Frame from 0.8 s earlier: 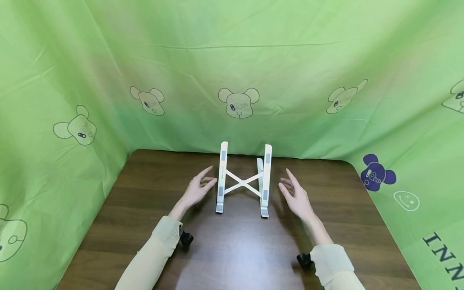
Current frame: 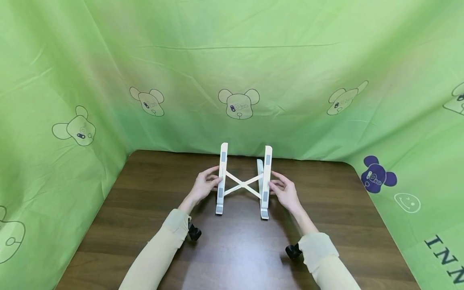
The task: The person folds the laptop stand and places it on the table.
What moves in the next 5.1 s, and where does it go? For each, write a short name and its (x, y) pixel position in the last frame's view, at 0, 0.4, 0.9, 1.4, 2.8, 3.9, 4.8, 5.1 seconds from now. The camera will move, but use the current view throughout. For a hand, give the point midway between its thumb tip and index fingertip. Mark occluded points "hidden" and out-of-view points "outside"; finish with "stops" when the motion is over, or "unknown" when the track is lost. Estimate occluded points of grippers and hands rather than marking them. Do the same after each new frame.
right hand: (283, 178) (281, 178) (281, 178) (280, 178) (280, 177) (280, 177) (276, 179) (273, 180)

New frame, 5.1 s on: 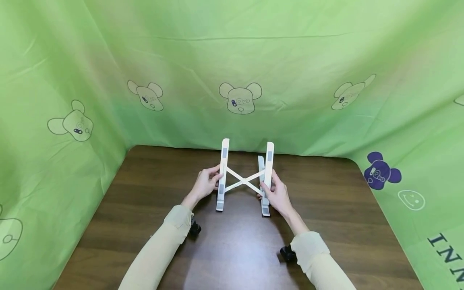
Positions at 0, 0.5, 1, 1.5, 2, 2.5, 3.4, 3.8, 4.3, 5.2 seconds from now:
left hand: (234, 170) (235, 171) (234, 170) (238, 172) (238, 172) (238, 172) (239, 172) (241, 171) (242, 172) (244, 172)

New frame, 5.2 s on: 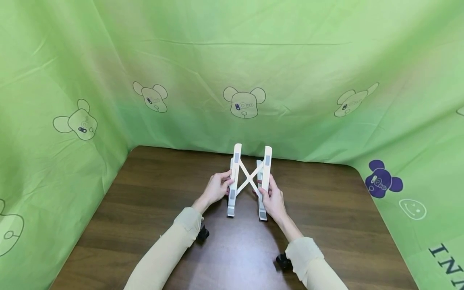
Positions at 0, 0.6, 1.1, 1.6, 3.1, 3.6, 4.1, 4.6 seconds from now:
left hand: (246, 176) (249, 176) (251, 176) (253, 176) (258, 176) stops

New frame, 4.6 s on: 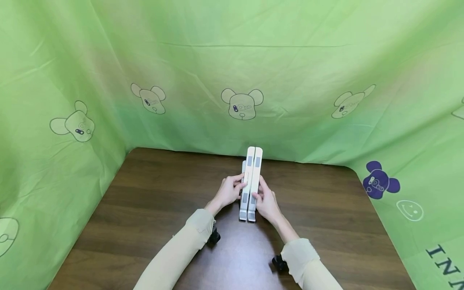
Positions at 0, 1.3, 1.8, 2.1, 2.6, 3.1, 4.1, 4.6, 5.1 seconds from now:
left hand: (258, 178) (255, 188) (253, 199) (254, 201) (254, 201) (250, 199) (245, 194) (236, 194) (237, 201)
right hand: (267, 184) (275, 175) (277, 157) (273, 157) (275, 158) (276, 161) (278, 164) (281, 158) (282, 159)

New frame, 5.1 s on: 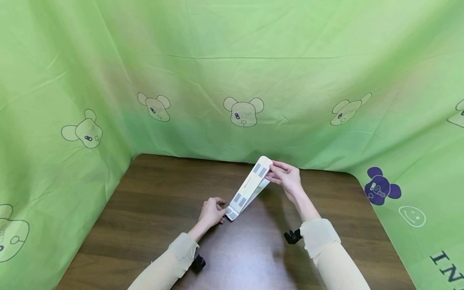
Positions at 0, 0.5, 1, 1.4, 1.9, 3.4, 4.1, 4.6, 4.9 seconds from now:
left hand: (239, 206) (237, 205) (234, 202) (233, 202) (232, 198) stops
right hand: (283, 164) (285, 167) (284, 171) (285, 173) (285, 174) (291, 167) (289, 167) stops

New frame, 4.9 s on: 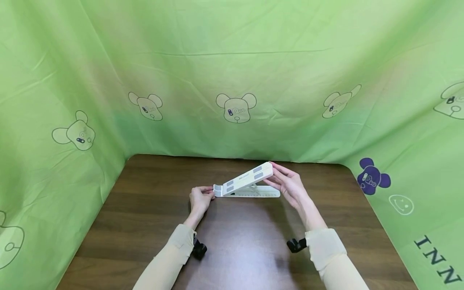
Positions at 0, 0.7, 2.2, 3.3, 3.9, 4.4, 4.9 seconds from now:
left hand: (226, 191) (227, 186) (232, 177) (241, 196) (245, 198) stops
right hand: (283, 166) (283, 171) (277, 179) (275, 202) (276, 209) (273, 212) (271, 214)

